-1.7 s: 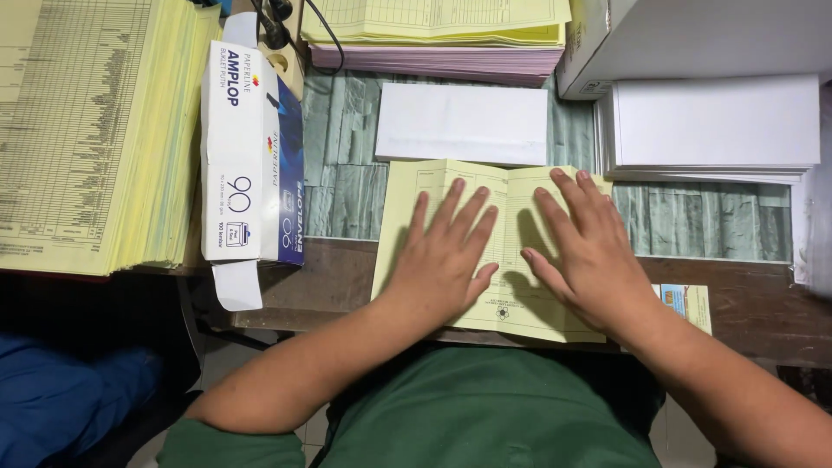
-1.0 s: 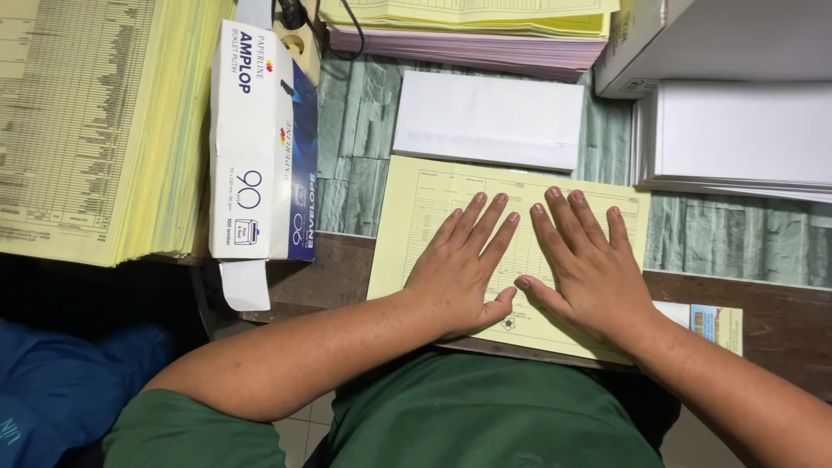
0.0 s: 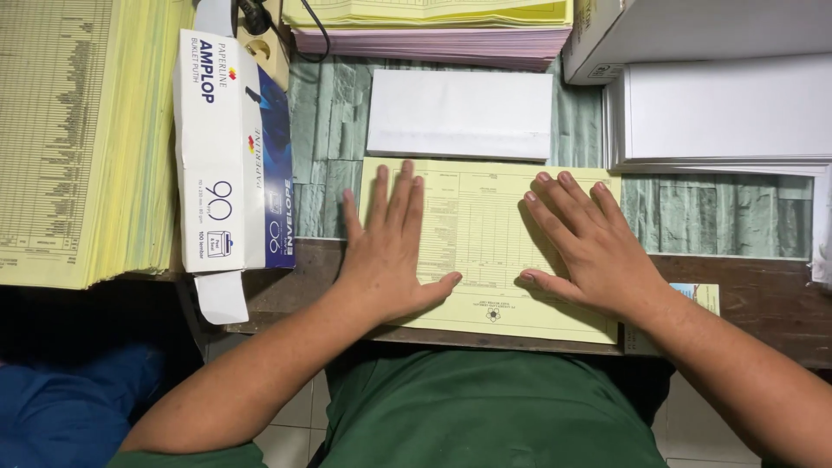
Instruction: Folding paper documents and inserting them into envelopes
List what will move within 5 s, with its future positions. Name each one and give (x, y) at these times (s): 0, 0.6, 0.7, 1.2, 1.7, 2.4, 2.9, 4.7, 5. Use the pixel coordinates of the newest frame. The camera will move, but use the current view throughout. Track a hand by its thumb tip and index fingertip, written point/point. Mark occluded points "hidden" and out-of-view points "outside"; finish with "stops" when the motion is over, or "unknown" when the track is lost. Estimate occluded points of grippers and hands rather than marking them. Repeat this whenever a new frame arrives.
yellow printed form: (491, 250) (492, 248) (491, 249) (489, 251) (489, 247) (486, 248) (488, 250) hidden outside
left hand: (459, 277)/(419, 180) (461, 307)/(443, 193) (446, 312)/(428, 193) (480, 316)/(474, 180) (459, 316)/(452, 188) (476, 360)/(469, 223) (462, 345)/(434, 230) (442, 276)/(438, 245) (442, 274)/(440, 247)
right hand: (520, 276)/(522, 196) (519, 285)/(520, 195) (524, 291)/(526, 195) (501, 296)/(507, 184) (504, 291)/(510, 195) (501, 315)/(514, 227) (524, 334)/(538, 243) outside outside

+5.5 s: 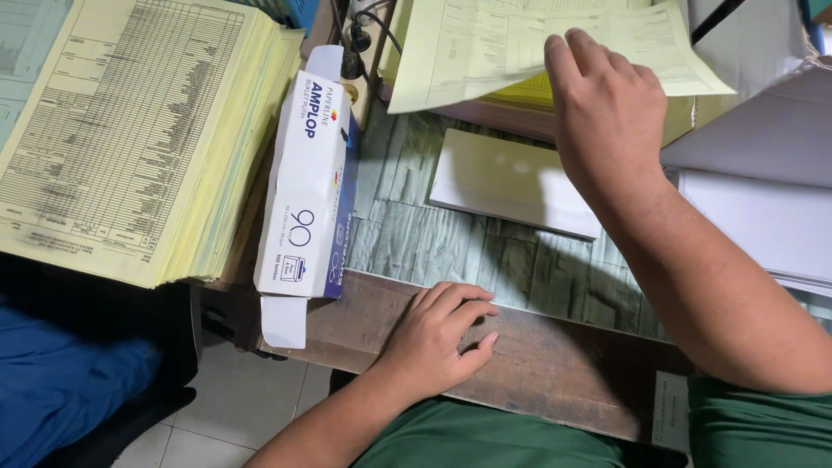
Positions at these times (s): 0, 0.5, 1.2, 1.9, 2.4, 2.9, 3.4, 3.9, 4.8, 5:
yellow printed form: (546, 45) (551, 22) (522, 36) (529, 39) (531, 63) stops
white envelope: (516, 182) (516, 182) (516, 182) (516, 182) (516, 182) (521, 182) (529, 184) (534, 190) (546, 200) (552, 230)
left hand: (492, 336)/(494, 312) (492, 336)/(493, 314) (492, 336)/(494, 316) (495, 336)/(495, 320) (495, 339)/(495, 322) (505, 392)/(508, 365) (504, 220)/(497, 192) (525, 223)/(466, 163) (504, 206)/(496, 221) (511, 233)/(511, 230)
right hand: (583, 87)/(565, 52) (576, 71)/(558, 61) (558, 80)/(543, 42) (463, 97)/(466, 67) (493, 107)/(513, 52) (567, 248)/(560, 205) (587, 258)/(572, 237) (588, 260)/(572, 239) (601, 238)/(601, 235) (630, 243)/(627, 250)

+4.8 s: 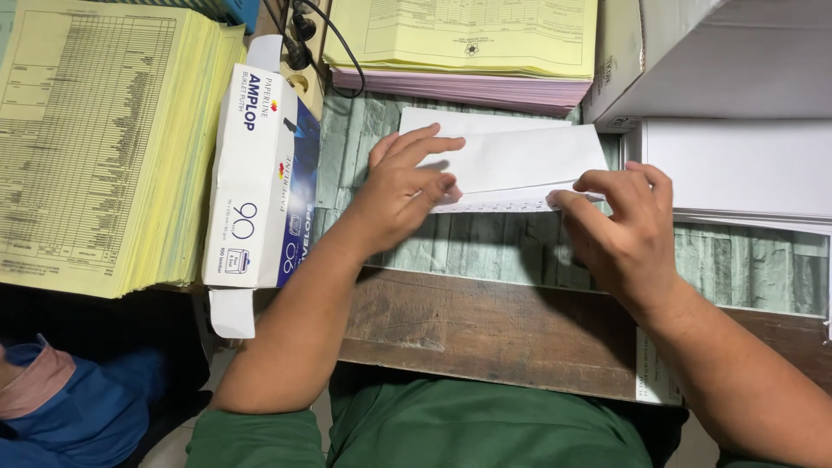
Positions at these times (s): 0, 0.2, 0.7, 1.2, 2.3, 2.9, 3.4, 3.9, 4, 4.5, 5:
white envelope: (510, 169) (516, 199) (518, 262) (512, 254) (483, 243) (475, 279) (681, 194) (748, 170) (759, 166) stops
yellow printed form: hidden hidden hidden (497, 258) (546, 229) (509, 188) (481, 189) (483, 196) (481, 194) (486, 199) (488, 201)
left hand: (454, 180)/(456, 196) (465, 207)/(466, 204) (514, 287)/(518, 169) (490, 254)/(491, 165) (475, 222)/(482, 179) (492, 208)/(493, 220) (450, 195)/(471, 182) (459, 199)/(477, 190) (458, 198)/(475, 190) (466, 203)/(480, 195) (469, 207)/(483, 200)
right hand: (562, 201)/(561, 198) (581, 203)/(579, 210) (598, 241)/(574, 233) (560, 314)/(551, 262) (607, 219)/(603, 209) (570, 221)/(567, 156) (734, 168)/(747, 134) unknown

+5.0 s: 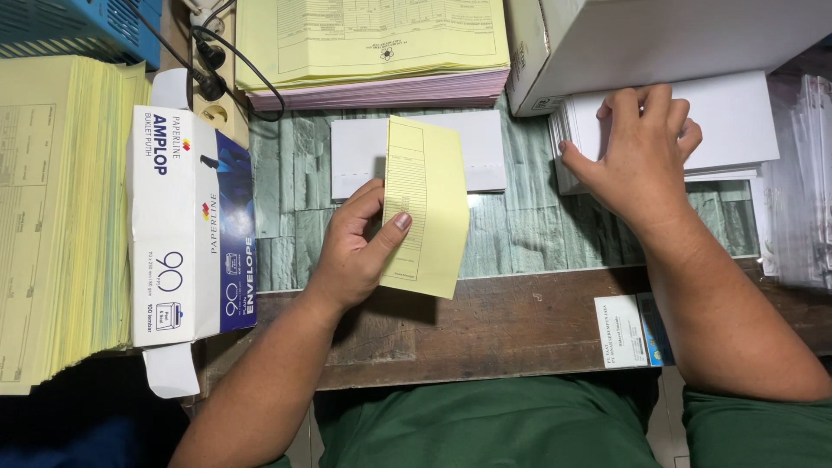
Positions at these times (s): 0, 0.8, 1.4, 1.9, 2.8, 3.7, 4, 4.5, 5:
white envelope: (671, 126) (664, 129) (657, 137) stops
yellow printed form: (425, 205) (431, 213) (444, 161) (451, 210) (476, 162) (464, 273) (444, 288) stops
left hand: (407, 215)/(421, 205) (414, 219)/(428, 204) (435, 236)/(416, 168) (460, 254)/(463, 244) (385, 202)/(396, 188) (392, 301)/(325, 208) (377, 301)/(301, 219) (477, 338)/(458, 267) (476, 341)/(444, 252)
right hand: (564, 147)/(609, 120) (723, 91)/(787, 64) (497, 216)/(494, 165) (482, 213)/(487, 196) (565, 158)/(573, 140) (566, 286)/(540, 222) (558, 286)/(580, 246) (472, 308)/(449, 253) (471, 323)/(451, 247)

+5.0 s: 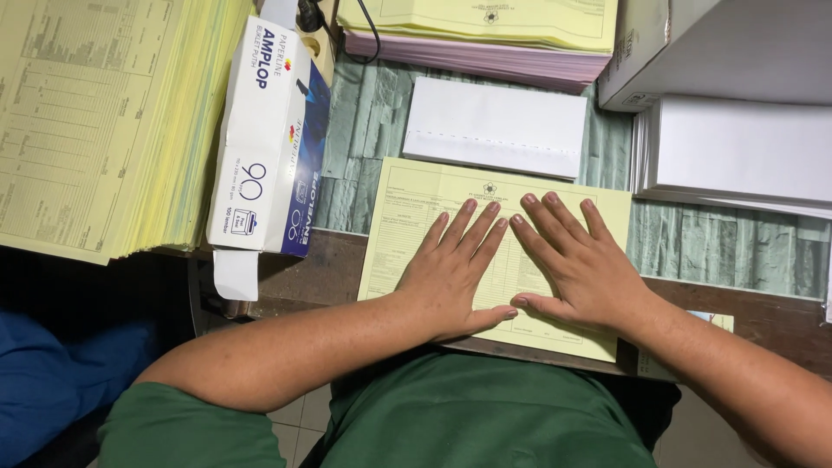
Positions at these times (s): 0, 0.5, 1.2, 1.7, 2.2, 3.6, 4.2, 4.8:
yellow printed form: (497, 257) (500, 259) (497, 257) (498, 260) (493, 256) (500, 255) (494, 262) (560, 9)
left hand: (517, 315)/(502, 223) (484, 282)/(438, 189) (487, 304)/(481, 199) (478, 300)/(470, 194) (480, 303)/(467, 197) (468, 345)/(451, 238) (440, 313)/(449, 304) (525, 265)/(498, 281)
right hand: (513, 298)/(510, 220) (514, 300)/(514, 217) (514, 298)/(515, 216) (557, 296)/(579, 217) (501, 278)/(522, 200) (522, 341)/(536, 259) (551, 347)/(529, 319) outside

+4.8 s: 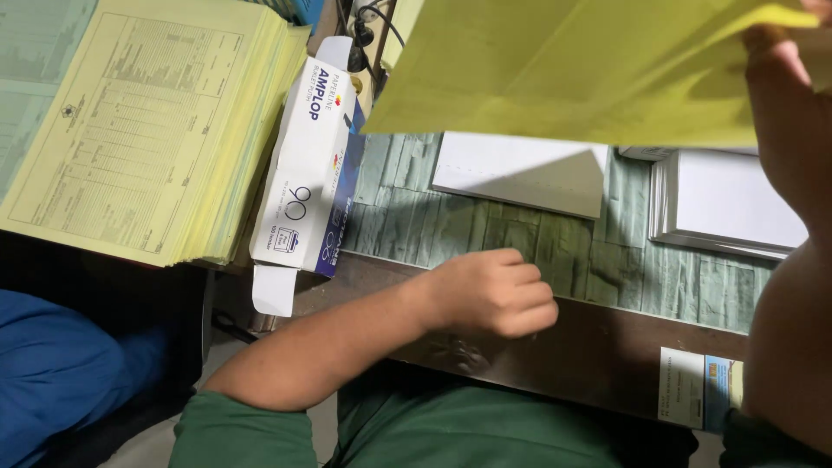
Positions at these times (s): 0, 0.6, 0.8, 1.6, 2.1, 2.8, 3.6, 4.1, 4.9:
yellow printed form: (585, 68) (527, 56) (530, 45) (512, 33) (515, 28) (511, 27) (520, 35) stops
white envelope: (520, 169) (520, 169) (520, 169) (520, 169) (520, 169) (520, 169) (519, 168) (564, 216) (562, 193)
left hand: (550, 298)/(522, 312) (523, 262)/(514, 265) (521, 261)/(514, 264) (521, 262)/(514, 267) (521, 265)/(517, 266) (521, 263)/(518, 264) (492, 210)/(498, 151) (554, 260)/(563, 251) (553, 243)/(499, 140)
right hand: (753, 42)/(765, 35) (555, 94)/(542, 87) (576, 68)/(558, 50) (546, 80)/(516, 58) (515, 102)/(509, 67) (533, 10)/outside (600, 234)/(593, 178) (589, 240)/(564, 221) (593, 204)/(663, 167)

